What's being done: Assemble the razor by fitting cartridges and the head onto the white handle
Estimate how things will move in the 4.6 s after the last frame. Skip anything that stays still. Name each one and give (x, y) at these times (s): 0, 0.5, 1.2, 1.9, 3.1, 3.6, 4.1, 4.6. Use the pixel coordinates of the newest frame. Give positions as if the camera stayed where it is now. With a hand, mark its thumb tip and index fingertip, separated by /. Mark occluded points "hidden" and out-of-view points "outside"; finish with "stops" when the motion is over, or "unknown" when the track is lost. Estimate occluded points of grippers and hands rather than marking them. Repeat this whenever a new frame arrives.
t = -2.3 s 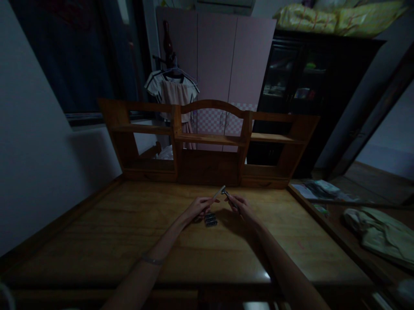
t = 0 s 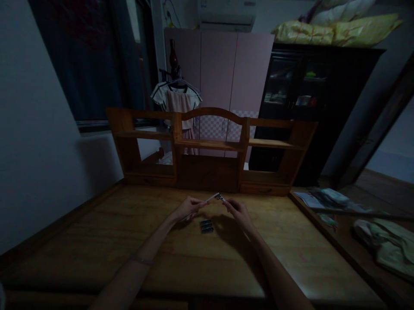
white toothbrush: (202, 205) (199, 211) stops
left hand: (205, 203)/(208, 204) (206, 203)/(211, 207) (206, 205)/(211, 213) stops

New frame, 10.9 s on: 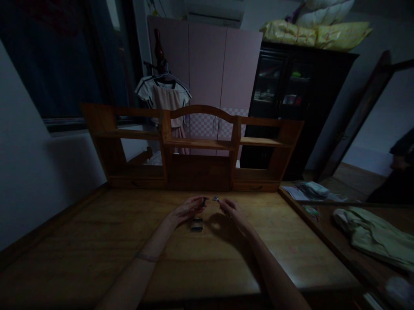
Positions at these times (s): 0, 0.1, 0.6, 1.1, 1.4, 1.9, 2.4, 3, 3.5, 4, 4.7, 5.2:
metal razor handle: (221, 202) (221, 204) (216, 209) stops
razor blade cartridge: (204, 202) (205, 204) (207, 207) stops
left hand: (202, 201)/(207, 199) (203, 202)/(207, 199) (205, 207)/(210, 202) stops
right hand: (222, 202)/(222, 209) (221, 202)/(222, 210) (216, 209)/(219, 216) (216, 210)/(219, 216) (215, 210)/(218, 216) (215, 210)/(219, 217) (215, 210)/(218, 216) (214, 213)/(217, 219) (213, 213)/(215, 219) (213, 214)/(216, 219) (213, 215)/(216, 218) (214, 211)/(216, 218)

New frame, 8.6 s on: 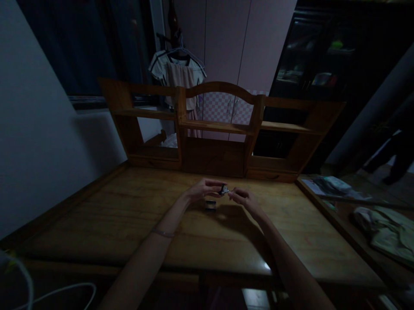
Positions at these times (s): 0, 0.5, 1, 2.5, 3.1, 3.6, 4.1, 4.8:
white toothbrush: hidden hidden hidden hidden hidden hidden (194, 195) (204, 207)
metal razor handle: (231, 193) (231, 193) (230, 194) (230, 194) (230, 194) (230, 193) (235, 193) (251, 196)
razor blade cartridge: (223, 189) (222, 190) (222, 190) (222, 189) (222, 188) (220, 186) (229, 180) (244, 178)
left hand: (221, 190)/(226, 184) (221, 191)/(227, 184) (221, 191)/(226, 185) (222, 190)/(225, 186) (221, 188)/(224, 186) (220, 184)/(221, 181) (190, 199)/(188, 197) (215, 204)/(210, 199)
right hand: (230, 194)/(230, 200) (230, 194)/(229, 200) (230, 195)/(229, 201) (229, 194)/(228, 198) (229, 194)/(227, 198) (231, 194)/(227, 190) (236, 188)/(233, 189) (251, 188)/(249, 191)

